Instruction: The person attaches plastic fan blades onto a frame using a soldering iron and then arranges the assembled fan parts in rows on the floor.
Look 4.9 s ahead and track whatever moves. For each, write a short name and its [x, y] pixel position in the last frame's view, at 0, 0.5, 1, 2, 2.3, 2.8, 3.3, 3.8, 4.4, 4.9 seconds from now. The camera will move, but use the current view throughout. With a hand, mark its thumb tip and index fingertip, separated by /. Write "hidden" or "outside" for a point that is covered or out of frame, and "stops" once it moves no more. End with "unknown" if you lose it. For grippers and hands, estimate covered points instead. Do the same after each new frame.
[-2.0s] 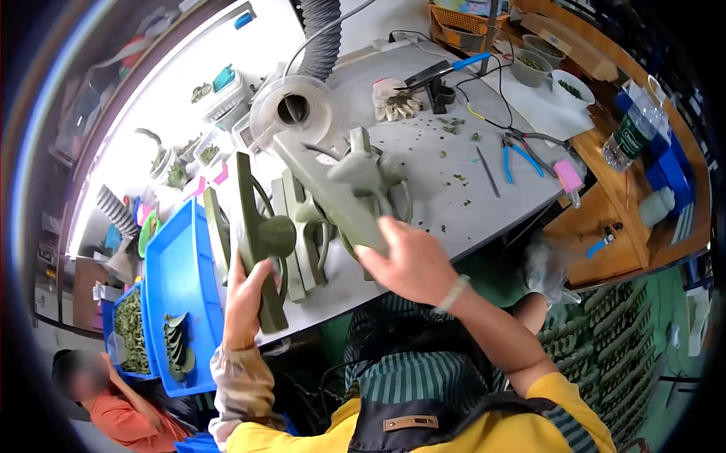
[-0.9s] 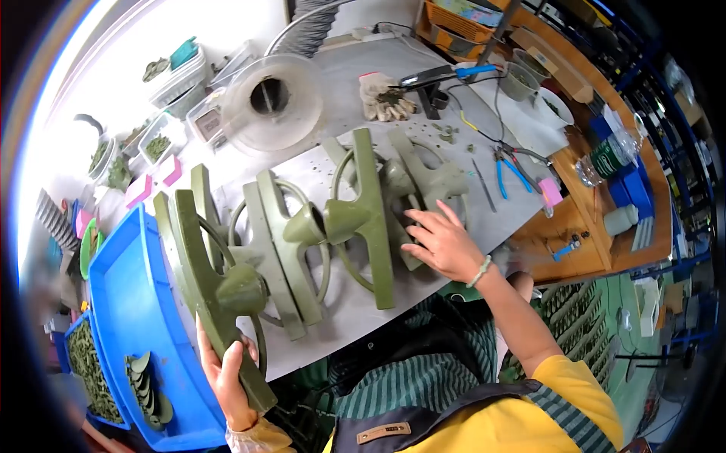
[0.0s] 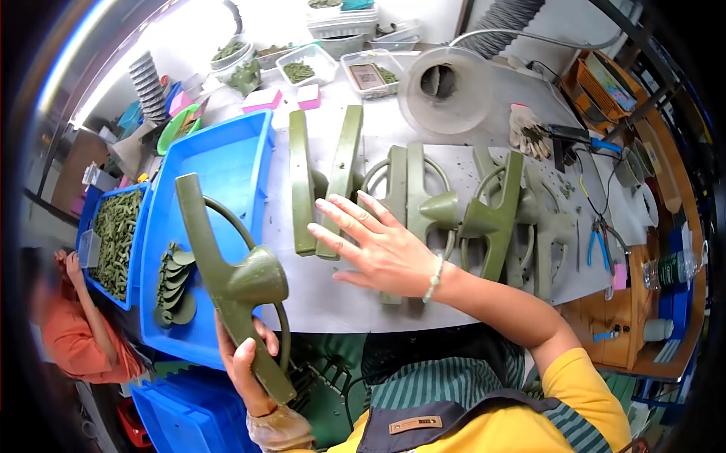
green plastic frame with cone and ring: [236, 285] [272, 186] [269, 254] stops
green plastic frame with cone and ring: [551, 232] [551, 232] [549, 231] [319, 159] [321, 168] stops
green plastic frame with cone and ring: [497, 221] [497, 221] [497, 221] [274, 167] [294, 184] stops
green plastic frame with cone and ring: [523, 215] [523, 215] [523, 215] [523, 215] [523, 215] [517, 217] [460, 207] [434, 209] [492, 228] [521, 217]
green plastic frame with cone and ring: [424, 211] [424, 211] [424, 211] [424, 211] [424, 211] [424, 206] [301, 149] [274, 146] stops
left hand: [248, 342]/[231, 297] [285, 216]/[264, 182] [506, 299]/[515, 248] [292, 200]/[279, 165] [390, 244]/[391, 201] [450, 264]/[456, 235] [286, 234]/[267, 196] [268, 171]/[247, 148] [510, 212]/[492, 217] [385, 224]/[374, 205]
right hand: [340, 277]/[325, 227] [461, 311]/[459, 274] [540, 285]/[561, 269] [319, 240]/[332, 209] [503, 244]/[525, 227] [548, 269]/[538, 267] [495, 253]/[474, 260] [463, 254]/[446, 262] [517, 279]/[502, 283] [544, 267]/[529, 276]

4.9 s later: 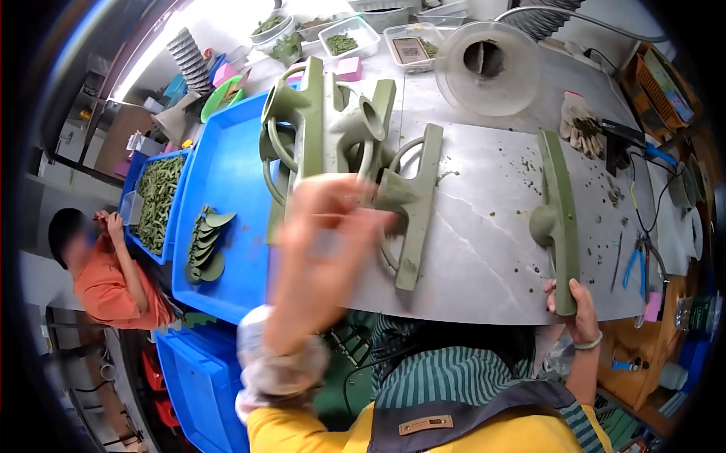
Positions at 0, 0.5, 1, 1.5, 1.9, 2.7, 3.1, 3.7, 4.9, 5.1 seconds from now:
green plastic frame with cone and ring: [559, 219] [560, 217] [562, 222] [565, 223] [565, 224] [567, 229] [571, 230] [576, 230] stops
bunch of green fan blades: [206, 243] [212, 227] [201, 216] [137, 210] [441, 214] stops
green two-lobed fan blade: hidden hidden [228, 283] [228, 283] [228, 283] [228, 283] [216, 270] [169, 248] [573, 142] [567, 131]
blue-handled soldering iron: [648, 149] [648, 149] [648, 149] [648, 149] [648, 149] [648, 149] [648, 149] [648, 149] [671, 168] [672, 189]
left hand: [373, 213]/[365, 191] [206, 232]/[212, 211] [201, 227]/[203, 201] [123, 221]/[122, 215] [455, 215]/[434, 188] [349, 247]/[321, 213] [222, 296]/[209, 257] [151, 254]/[142, 243] [559, 134]/[555, 127] [550, 124]/[543, 118]
right hand: [572, 281]/[555, 287] [575, 276]/[560, 273] [577, 278]/[562, 271] [580, 280]/[562, 278] [580, 279]/[562, 279] [579, 287]/[564, 285] [583, 286]/[566, 283] [589, 285]/[569, 287] [691, 188]/[683, 180] [691, 210]/[685, 202]

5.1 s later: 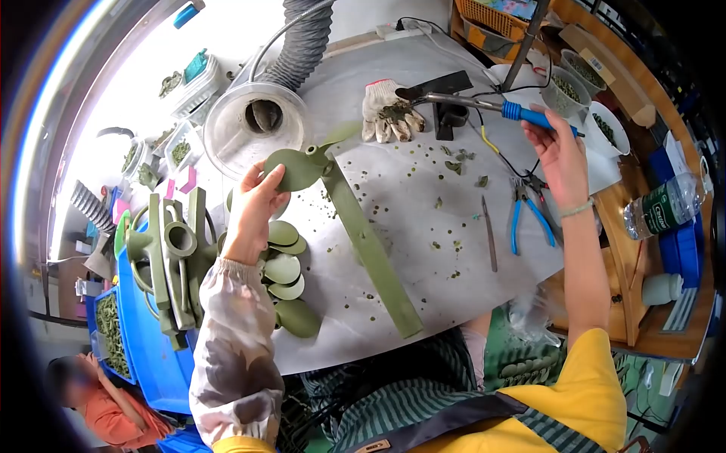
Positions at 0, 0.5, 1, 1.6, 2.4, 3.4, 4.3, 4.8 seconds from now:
blue-handled soldering iron: [508, 110] [491, 186] [419, 180] [413, 178] [414, 176] [412, 178] [413, 175] [415, 173]
right hand: [552, 115]/[538, 111] [547, 190]/[525, 183] [470, 180]/[451, 177] [463, 177]/[444, 176] [463, 177]/[443, 175] [462, 179]/[440, 174] [461, 174]/[440, 173] [464, 173]/[442, 171]

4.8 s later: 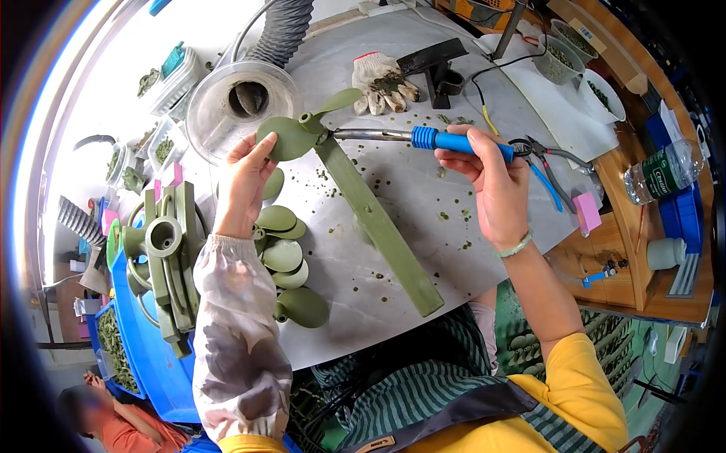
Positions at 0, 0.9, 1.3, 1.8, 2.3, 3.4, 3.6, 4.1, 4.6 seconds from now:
green two-lobed fan blade: [273, 183] [273, 183] [273, 183] [273, 183] [273, 183] [247, 186] [245, 184] [171, 176] [241, 196]
blue-handled soldering iron: [422, 137] [422, 136] [421, 142] [422, 138] [446, 133] [451, 134] [475, 150] [458, 138] [443, 119]
left hand: [271, 136]/[273, 132] [270, 136]/[273, 132] [270, 136]/[273, 132] [271, 136]/[273, 132] [271, 135]/[274, 132] [261, 193]/[258, 172] [258, 192]/[257, 185] [149, 190]/[132, 173] [213, 218]/[210, 200]
right hand: [479, 133]/[454, 132] [478, 131]/[453, 130] [477, 136]/[453, 135] [478, 133]/[454, 132] [503, 129]/[482, 128] [523, 112]/[496, 119] [548, 131]/[520, 136] [525, 113]/[498, 121] [510, 89]/[484, 100]

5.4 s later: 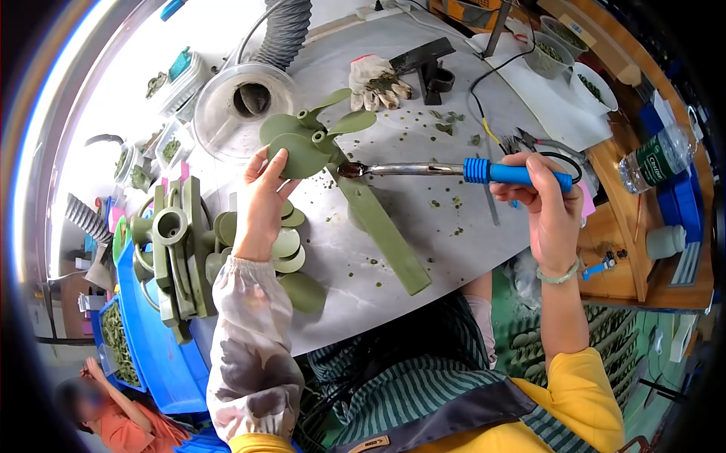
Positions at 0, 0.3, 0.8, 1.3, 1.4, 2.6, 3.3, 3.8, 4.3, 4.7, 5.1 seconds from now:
blue-handled soldering iron: [474, 170] [470, 166] [431, 154] [425, 153] [425, 155] [426, 149] [425, 152] [426, 148] [426, 150] [425, 152] [428, 145]
right hand: [535, 161]/[512, 162] [531, 159]/[506, 160] [486, 149]/[463, 150] [480, 147]/[457, 147] [480, 149]/[455, 149] [480, 143]/[455, 144] stops

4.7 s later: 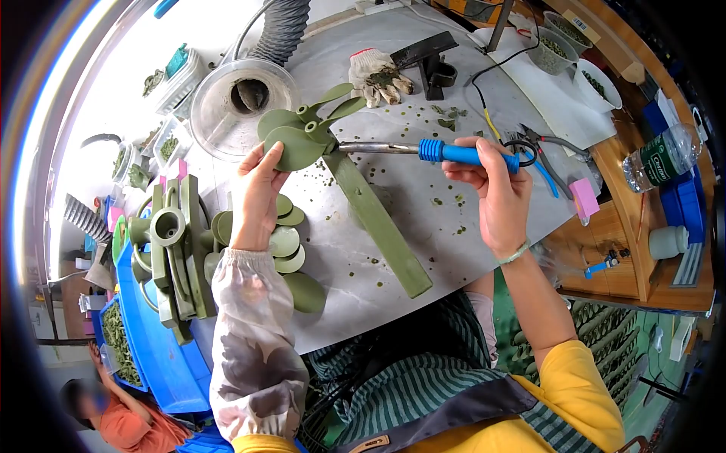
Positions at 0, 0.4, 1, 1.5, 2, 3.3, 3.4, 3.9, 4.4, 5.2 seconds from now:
green two-lobed fan blade: [282, 205] [282, 205] [282, 205] [282, 205] [282, 205] [282, 205] [282, 205] [255, 215] [256, 205] [265, 197]
blue-handled soldering iron: [429, 151] [431, 143] [429, 150] [431, 143] [429, 150] [443, 123] [436, 119] [464, 129] [489, 154] [499, 173]
right hand: [487, 143]/[460, 144] [487, 137]/[462, 138] [487, 143]/[461, 143] [487, 138]/[462, 139] [487, 142]/[461, 143] [507, 98]/[483, 106] [498, 88]/[476, 97] [533, 99]/[507, 107] [563, 131]/[532, 137] [568, 155]/[539, 157]

